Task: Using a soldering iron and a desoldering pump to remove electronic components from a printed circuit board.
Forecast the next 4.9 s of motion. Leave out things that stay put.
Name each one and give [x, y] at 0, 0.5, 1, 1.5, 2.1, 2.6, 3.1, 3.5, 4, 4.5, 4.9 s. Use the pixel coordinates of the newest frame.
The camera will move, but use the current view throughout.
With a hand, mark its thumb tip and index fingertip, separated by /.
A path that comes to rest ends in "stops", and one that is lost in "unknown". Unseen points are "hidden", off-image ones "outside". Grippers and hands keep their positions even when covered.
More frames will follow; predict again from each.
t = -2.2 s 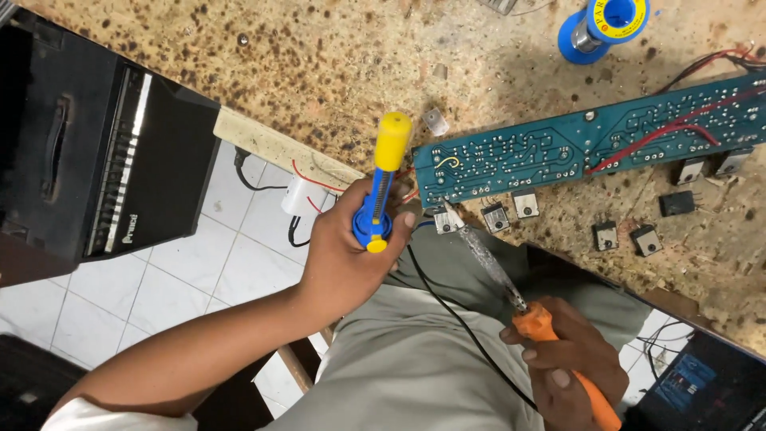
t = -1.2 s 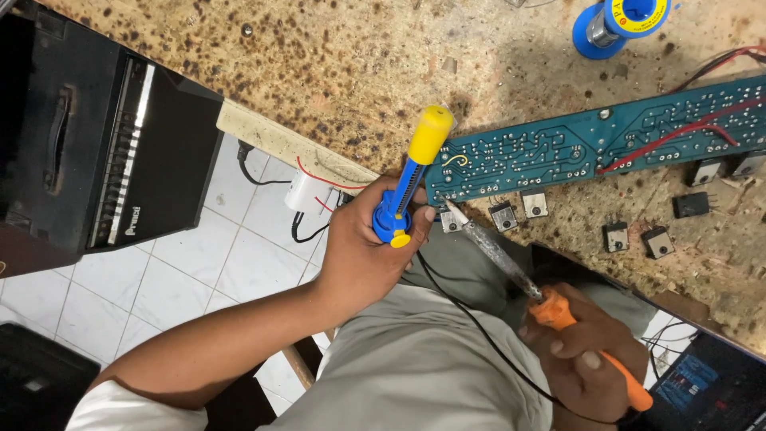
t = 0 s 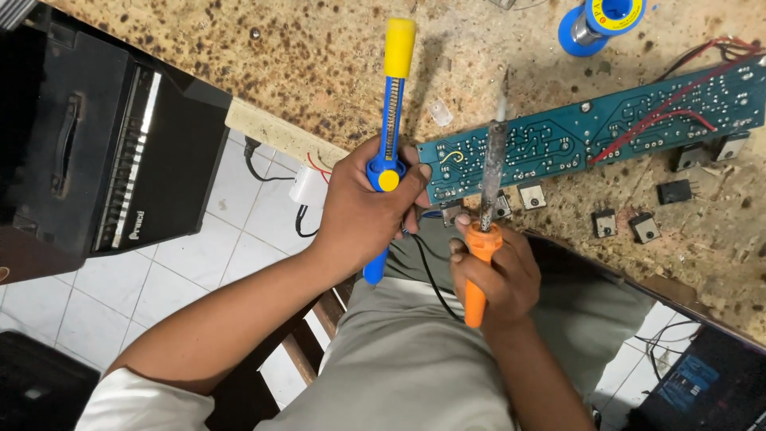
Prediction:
orange-handled soldering iron: [485, 237] [506, 315] [506, 315] [533, 302] [540, 295] [543, 293] [543, 292] [541, 289] stops
blue and yellow desoldering pump: [387, 172] [383, 170] [382, 171] [382, 172] [382, 171] [382, 170] [382, 170] [382, 174] [269, 187] [338, 165] [380, 190]
left hand: [430, 167]/[416, 168] [429, 167]/[419, 163] [428, 168]/[418, 161] [427, 166]/[417, 162] [428, 166]/[416, 161] [430, 166]/[418, 161] [430, 168]/[418, 162] [428, 165]/[416, 166] [234, 279]/[270, 136] [286, 245]/[342, 116] [354, 307]/[378, 151]
right hand: [460, 242]/[466, 263] [520, 355]/[493, 337] [518, 359]/[494, 335] [535, 332]/[521, 328] [546, 331]/[540, 325] [550, 327]/[544, 326] [554, 341]/[541, 323] [543, 317]/[541, 321] [553, 335]/[534, 322] [561, 335]/[535, 321] [569, 350]/[533, 320]

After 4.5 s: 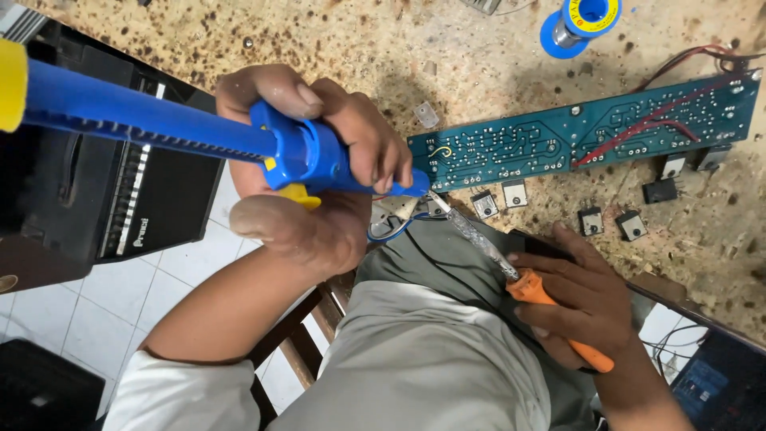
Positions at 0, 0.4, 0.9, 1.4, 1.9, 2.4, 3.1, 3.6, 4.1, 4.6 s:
orange-handled soldering iron: [524, 285] [523, 285] [521, 293] [579, 341] [414, 160] [409, 17] [430, 30] stops
blue and yellow desoldering pump: [293, 153] [332, 174] [291, 220] [176, 285] [118, 387] [126, 343] outside outside outside outside
long teal circuit board: [578, 136] [578, 136] [578, 136] [578, 136] [578, 136] [578, 136] [578, 136] [581, 142] [589, 127] [625, 110]
power transistor: [515, 194] [515, 194] [515, 194] [515, 194] [515, 194] [515, 194] [515, 194] [515, 196] [510, 181] [532, 193]
power transistor: [674, 166] [674, 166] [674, 166] [674, 166] [674, 166] [674, 166] [674, 166] [663, 163] [653, 150] [735, 104]
power transistor: [712, 159] [712, 159] [712, 159] [712, 159] [712, 159] [712, 159] [712, 159] [706, 154] [692, 146] outside
left hand: [244, 228]/[305, 111] [312, 288]/[341, 144] [306, 262]/[314, 166] [181, 314]/[193, 221] [198, 346]/[206, 305] [136, 328]/[194, 278] [407, 199]/[371, 152] [446, 205]/[450, 146] [495, 199]/[522, 110] [520, 223]/[535, 139]
right hand: [545, 330]/[522, 318] [552, 344]/[520, 317] [539, 341]/[513, 318] [571, 372]/[552, 363] [406, 201]/[392, 174] [414, 72]/[372, 2] outside [730, 268]/outside [482, 245]/[504, 217] [527, 220]/[550, 216]

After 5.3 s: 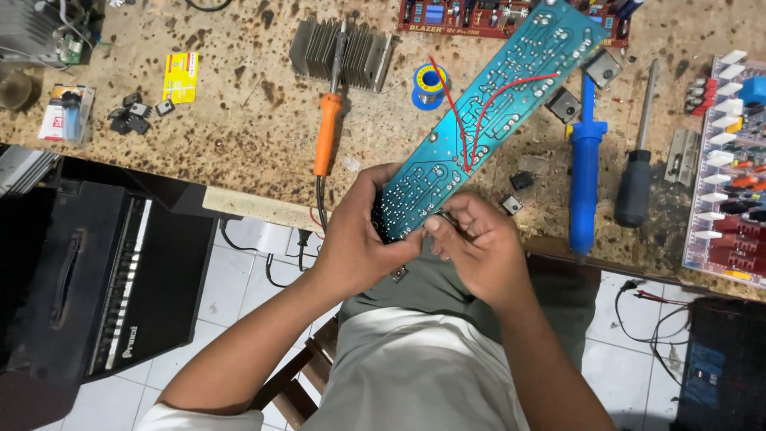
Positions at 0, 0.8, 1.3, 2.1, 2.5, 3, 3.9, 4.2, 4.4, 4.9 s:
long teal circuit board: [479, 123] [491, 136] [512, 147] [445, 131] [434, 134] [355, 115] [416, 110] [478, 159] [479, 182] [419, 137]
power transistor: [399, 274] [389, 281] [396, 294] [407, 280] [400, 284] hidden hidden hidden hidden hidden
power transistor: hidden hidden hidden hidden hidden [383, 158] [424, 211] [421, 225] [418, 233] [413, 253]
power transistor: [448, 219] [441, 228] [441, 214] [441, 190] stops
power transistor: [563, 104] [575, 128] [606, 148] [536, 74] [513, 68] [512, 53] [509, 25] [562, 146] [559, 180] hidden
power transistor: [602, 68] [617, 91] [658, 116] hidden hidden hidden hidden [601, 107] [594, 150] [483, 48]
left hand: [423, 231]/[402, 167] [429, 246]/[412, 174] [431, 248]/[412, 173] [434, 237]/[400, 189] [430, 230]/[400, 192] [373, 179]/[333, 139] [413, 223]/[384, 157] [421, 257]/[407, 189] [419, 273]/[407, 209] [406, 257]/[405, 222]
right hand: [434, 223]/[434, 212] [428, 235]/[431, 234] [439, 236]/[431, 244] [411, 280]/[402, 271] [409, 277]/[403, 288] [404, 317]/[391, 345] [476, 187]/[484, 171] [594, 170]/[552, 201] [551, 171]/[523, 171] [549, 180]/[529, 200]

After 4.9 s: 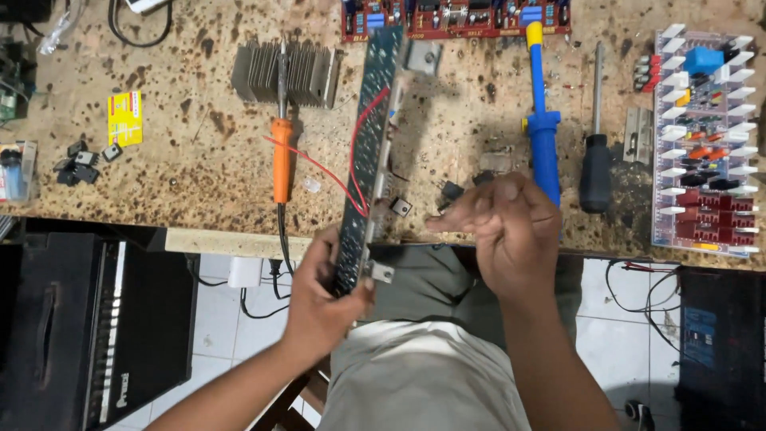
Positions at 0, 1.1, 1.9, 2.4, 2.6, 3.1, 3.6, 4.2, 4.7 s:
orange-handled soldering iron: [281, 128] [281, 128] [281, 128] [281, 128] [281, 128] [281, 128] [281, 135] [108, 179] [423, 300]
long teal circuit board: [369, 156] [406, 241] [359, 193] [333, 153] [382, 172] [424, 183] stops
power transistor: [382, 273] [361, 330] [353, 294] [365, 266] [370, 254] [382, 227] stops
left hand: [372, 280]/[365, 246] [353, 335]/[357, 272] [340, 301]/[316, 245] [303, 266]/[277, 209] [319, 277]/[306, 200] [374, 249]/[374, 170] [297, 166]/[276, 168] [154, 203]/[134, 172] [415, 361]/[402, 320]
right hand: [499, 186]/[483, 208] [489, 201]/[500, 219] [459, 194]/[446, 165] [383, 224]/[385, 204] [433, 198]/[419, 186] [478, 291]/[467, 283] [465, 323]/[456, 315] [453, 338]/[444, 333] [414, 327]/[404, 321]

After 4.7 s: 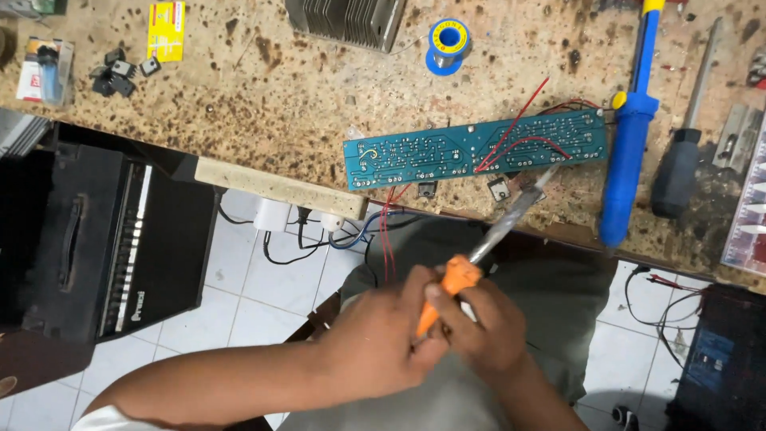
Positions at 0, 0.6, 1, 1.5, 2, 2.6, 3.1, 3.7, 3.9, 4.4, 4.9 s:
orange-handled soldering iron: [461, 273] [503, 292] [494, 283] [500, 277] [501, 274] [496, 274] [479, 272] [521, 263] [503, 267] stops
left hand: [441, 333]/[433, 290] [415, 204]/[415, 192] [419, 185]/[407, 226] [424, 183]/[416, 217] [424, 184]/[413, 218] [424, 182]/[405, 221] [424, 183]/[421, 210] [423, 182]/[412, 220] [424, 181]/[418, 218] [425, 182]/[422, 215] [422, 181]/[430, 199]
right hand: [440, 299]/[432, 291] [523, 339]/[509, 324] [513, 320]/[501, 313] [523, 312]/[509, 308] [522, 310]/[511, 306] [512, 306]/[500, 307] [482, 308]/[482, 303] [545, 294]/[538, 307] [512, 309]/[505, 302] [519, 301]/[509, 304] [522, 294]/[508, 297]

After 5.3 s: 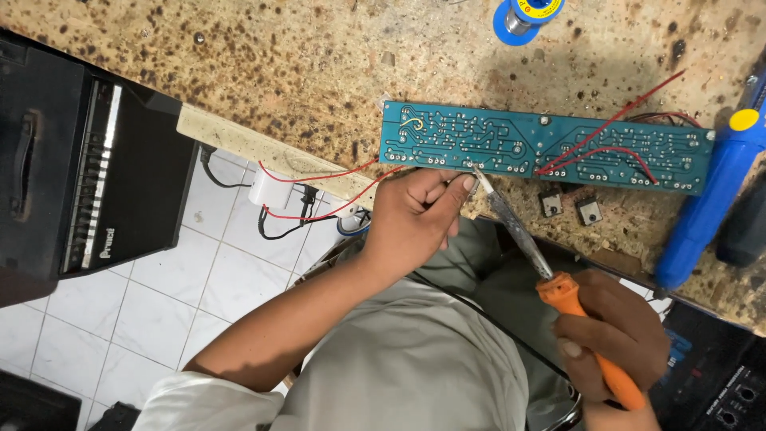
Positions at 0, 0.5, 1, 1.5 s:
orange-handled soldering iron: [558, 291] [573, 283] [577, 278] [603, 288]
right hand: [571, 338]/[555, 328] [604, 321]/[577, 316] [604, 322]/[583, 321] [625, 337]/[596, 325]

